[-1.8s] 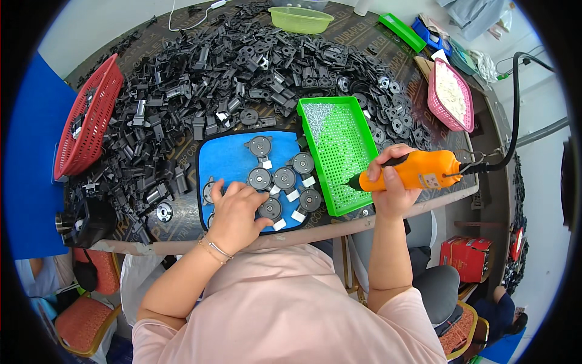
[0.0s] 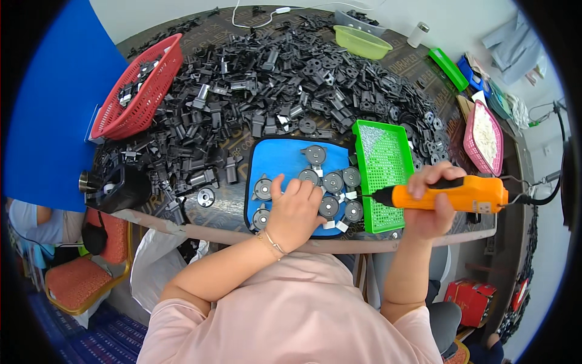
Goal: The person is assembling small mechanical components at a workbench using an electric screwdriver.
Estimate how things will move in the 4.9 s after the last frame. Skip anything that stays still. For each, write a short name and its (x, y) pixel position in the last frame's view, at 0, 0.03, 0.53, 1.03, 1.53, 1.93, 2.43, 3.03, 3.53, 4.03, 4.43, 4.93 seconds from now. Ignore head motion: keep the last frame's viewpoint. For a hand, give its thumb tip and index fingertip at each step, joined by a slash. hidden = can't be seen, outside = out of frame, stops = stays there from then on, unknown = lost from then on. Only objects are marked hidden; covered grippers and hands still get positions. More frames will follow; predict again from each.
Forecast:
orange electric screwdriver: (444, 195) (447, 195) (458, 203) (450, 193) (447, 191) (454, 201) (372, 200) (448, 196) (449, 192) (459, 197) (373, 203) (354, 199)
round gray component with white tab: (265, 189) (265, 189) (272, 190) (308, 215) (305, 214) (304, 213) (305, 213) (305, 213) (304, 213) (305, 212) (304, 215) (300, 215)
left hand: (320, 220)/(315, 198) (318, 221)/(312, 196) (283, 206)/(270, 172) (303, 238)/(315, 199) (300, 238)/(309, 195) (302, 228)/(301, 203) (304, 227)/(305, 205) (305, 226)/(304, 206) (303, 228)/(301, 205) (304, 229)/(302, 205) (305, 228)/(305, 206) (306, 223)/(306, 201)
right hand: (440, 205)/(443, 175) (443, 204)/(447, 174) (453, 201)/(463, 181) (433, 183)/(448, 172) (432, 181)/(443, 170) (448, 193)/(457, 176) (323, 203)/(337, 184) (431, 193)/(443, 172) (432, 183)/(447, 172) (448, 190)/(459, 176) (323, 206)/(338, 183) (300, 207)/(312, 189)

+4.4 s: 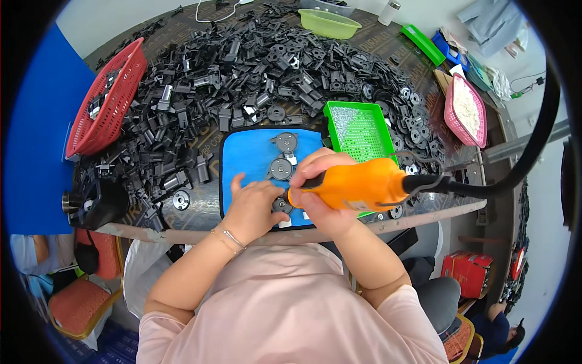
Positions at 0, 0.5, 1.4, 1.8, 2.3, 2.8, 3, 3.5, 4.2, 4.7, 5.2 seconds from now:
orange electric screwdriver: (347, 187) (327, 185) (433, 184) (432, 183) (413, 208) (338, 208) (337, 202) (422, 190) (443, 183) (438, 179) (446, 185)
round gray component with white tab: (281, 206) (277, 207) (279, 203) (280, 203) (281, 202) (280, 206) (281, 208) (296, 197) stops
round gray component with white tab: (237, 215) (237, 215) (237, 215) (237, 215) (237, 215) (237, 215) (237, 215) (237, 215) (255, 208) (269, 207) (269, 206)
right hand: (293, 196)/(306, 170) (270, 199)/(280, 179) (413, 176)/(428, 162) (411, 176)/(426, 160) (376, 209)/(390, 183) (282, 214)/(290, 199) (281, 218)/(287, 199) (419, 200)/(423, 168) (426, 174)/(441, 160) (422, 171)/(435, 157) (436, 176)/(448, 163)

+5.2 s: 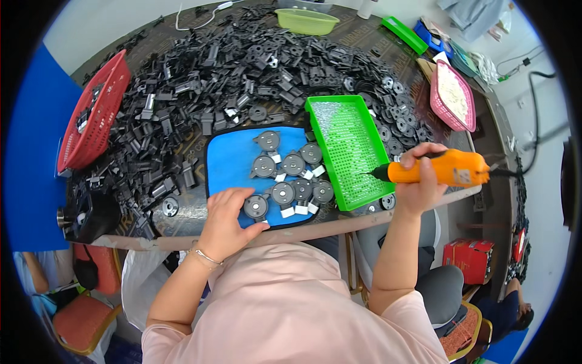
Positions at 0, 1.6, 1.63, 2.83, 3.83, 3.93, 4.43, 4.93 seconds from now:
orange electric screwdriver: (435, 169) (345, 176) (357, 172) (429, 163) (308, 176) (364, 169) (420, 152) (417, 148)
right hand: (423, 161)/(434, 146) (306, 214)/(300, 181) (323, 204)/(319, 170) (416, 154)/(424, 137) (266, 198)/(270, 170) (328, 184)/(335, 149) (403, 143)/(416, 130) (400, 139)/(411, 127)

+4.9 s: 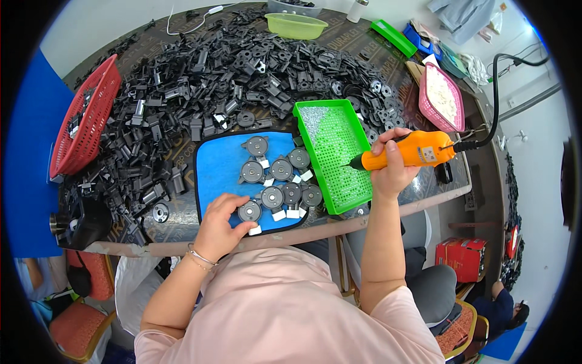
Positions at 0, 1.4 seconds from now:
orange electric screwdriver: (406, 151) (324, 195)
right hand: (388, 143)/(399, 131) (282, 221)/(285, 182)

